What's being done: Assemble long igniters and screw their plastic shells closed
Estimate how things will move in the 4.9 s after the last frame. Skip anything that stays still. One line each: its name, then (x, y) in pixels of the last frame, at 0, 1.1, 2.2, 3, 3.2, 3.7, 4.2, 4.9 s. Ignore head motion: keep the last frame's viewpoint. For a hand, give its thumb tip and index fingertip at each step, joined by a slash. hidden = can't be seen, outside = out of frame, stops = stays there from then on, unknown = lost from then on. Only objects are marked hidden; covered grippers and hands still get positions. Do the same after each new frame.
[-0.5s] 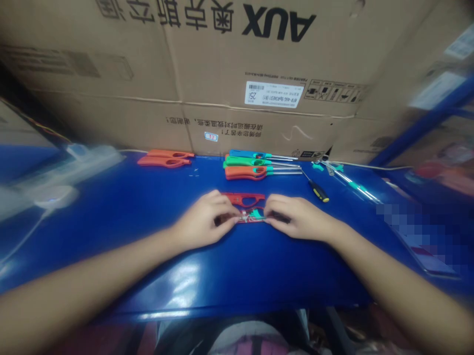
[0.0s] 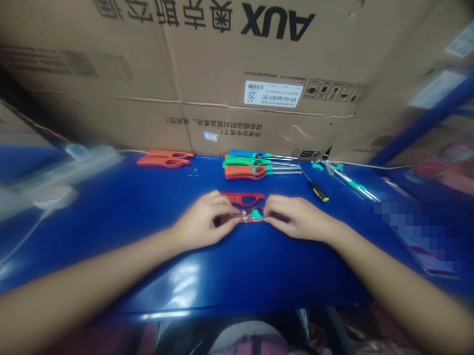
red plastic shell half: (241, 198) (241, 198) (241, 198) (240, 195) (242, 194) (248, 208) (246, 214) (244, 215)
left hand: (239, 220)/(243, 218) (234, 218)/(242, 216) (238, 221)/(243, 218) (222, 198)/(228, 196) (226, 195)/(229, 196) (236, 217)/(241, 202) (235, 223)/(241, 212) (230, 223)/(236, 212)
right hand: (267, 220)/(267, 221) (264, 220)/(261, 218) (260, 231)/(246, 219) (270, 206)/(255, 194) (266, 209)/(255, 188) (263, 216)/(257, 200) (261, 222)/(257, 210) (259, 223)/(254, 209)

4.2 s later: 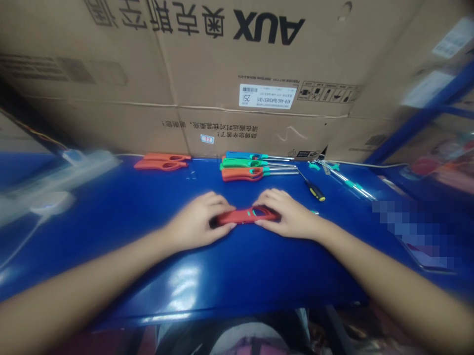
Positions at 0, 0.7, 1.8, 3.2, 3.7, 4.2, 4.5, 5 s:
red long igniter with metal tube: (246, 218) (245, 217) (248, 209) (246, 215) (246, 211) (242, 204) (246, 209) (246, 208)
left hand: (232, 224)/(238, 214) (227, 225)/(233, 213) (231, 214)/(229, 210) (232, 224)/(236, 220) (233, 222)/(232, 217) (230, 216)/(228, 214) (231, 219)/(234, 211) (232, 219)/(235, 209)
right hand: (258, 223)/(254, 211) (256, 224)/(251, 210) (261, 211)/(265, 207) (264, 215)/(266, 214) (267, 209)/(268, 201) (287, 194)/(284, 196) (275, 208)/(271, 206) (269, 209)/(268, 206)

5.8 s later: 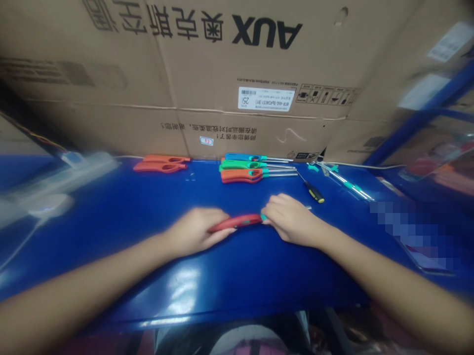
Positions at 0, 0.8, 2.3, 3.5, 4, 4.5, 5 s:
red long igniter with metal tube: (244, 221) (244, 222) (251, 214) (248, 221) (266, 230) (266, 224) (264, 225)
black and yellow screwdriver: (313, 192) (313, 192) (311, 180) (214, 185) (258, 180) (266, 183) (283, 186)
small metal screw: hidden hidden hidden (188, 176) (216, 168) (229, 178) (245, 194)
left hand: (233, 231)/(227, 230) (236, 231)/(230, 233) (229, 223)/(235, 208) (227, 234)/(244, 217) (242, 248)/(254, 232) (238, 236)/(244, 218) (232, 215)/(234, 203)
right hand: (264, 219)/(265, 220) (264, 220)/(264, 224) (308, 183)/(306, 176) (216, 184)/(211, 185) (261, 179)/(257, 175) (269, 180)/(266, 180) (282, 170)/(282, 174)

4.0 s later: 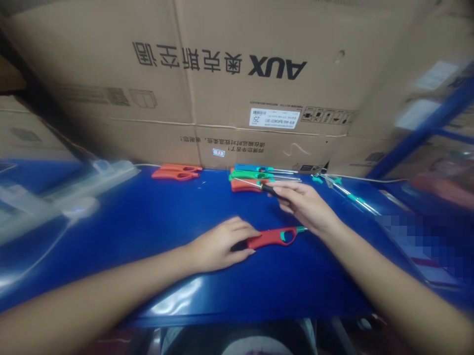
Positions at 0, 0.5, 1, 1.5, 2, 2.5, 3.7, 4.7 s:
red long igniter with metal tube: (276, 237) (275, 231) (274, 232) (274, 232) (274, 232) (274, 232) (275, 231) (287, 230)
black and yellow screwdriver: (270, 189) (276, 192) (291, 195) (284, 200) (280, 205) (284, 206) (290, 212) (283, 220)
small metal screw: (231, 177) (242, 187) (255, 203) (250, 217) (243, 227) (245, 228) hidden hidden
left hand: (253, 253)/(264, 238) (249, 242)/(254, 225) (243, 221)/(244, 211) (247, 229)/(252, 216) (250, 232)/(251, 228) (251, 232)/(250, 233) (251, 241)/(252, 241) (253, 251)/(254, 253)
right hand: (272, 189)/(267, 185) (278, 190)/(275, 190) (290, 181)/(290, 185) (286, 186)/(289, 189) (280, 188)/(283, 191) (285, 189)/(287, 190) (286, 201)/(286, 196) (271, 236)/(271, 199)

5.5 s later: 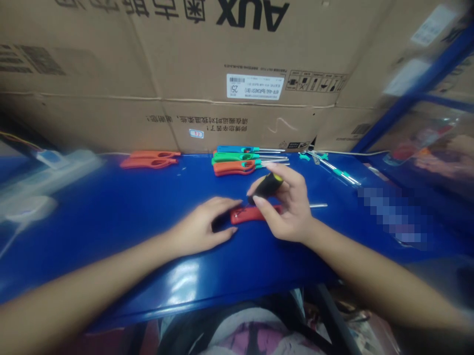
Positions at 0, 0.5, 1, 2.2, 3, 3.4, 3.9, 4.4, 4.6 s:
red long igniter with metal tube: (256, 214) (252, 215) (250, 216) (250, 220) stops
black and yellow screwdriver: (264, 188) (262, 194) (260, 197) (256, 195) (256, 198) (259, 197) (256, 186) (258, 185) (251, 186)
left hand: (235, 228)/(244, 204) (234, 229)/(246, 212) (235, 230)/(245, 214) (237, 231)/(245, 219) stops
right hand: (258, 203)/(266, 165) (256, 211)/(263, 173) (253, 213)/(261, 175) (248, 208)/(247, 176) (248, 211)/(248, 180) (247, 210)/(247, 180) (248, 201)/(247, 170) (246, 202)/(256, 165) (252, 200)/(247, 168)

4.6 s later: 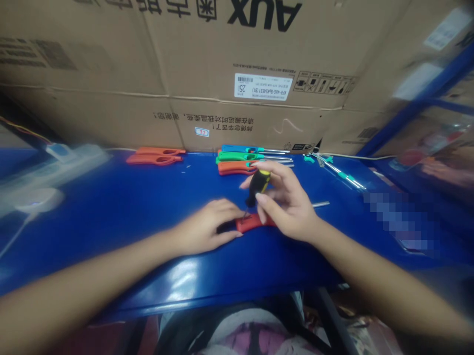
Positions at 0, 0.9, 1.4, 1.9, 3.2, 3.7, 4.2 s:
black and yellow screwdriver: (258, 186) (251, 191) (257, 204) (250, 197) (252, 192) (255, 195) (258, 194)
right hand: (257, 199)/(255, 168) (255, 193)/(238, 175) (259, 207)/(245, 191) (259, 198)/(237, 185) (261, 189)/(238, 180) (252, 196)/(241, 185) (248, 200)/(238, 182)

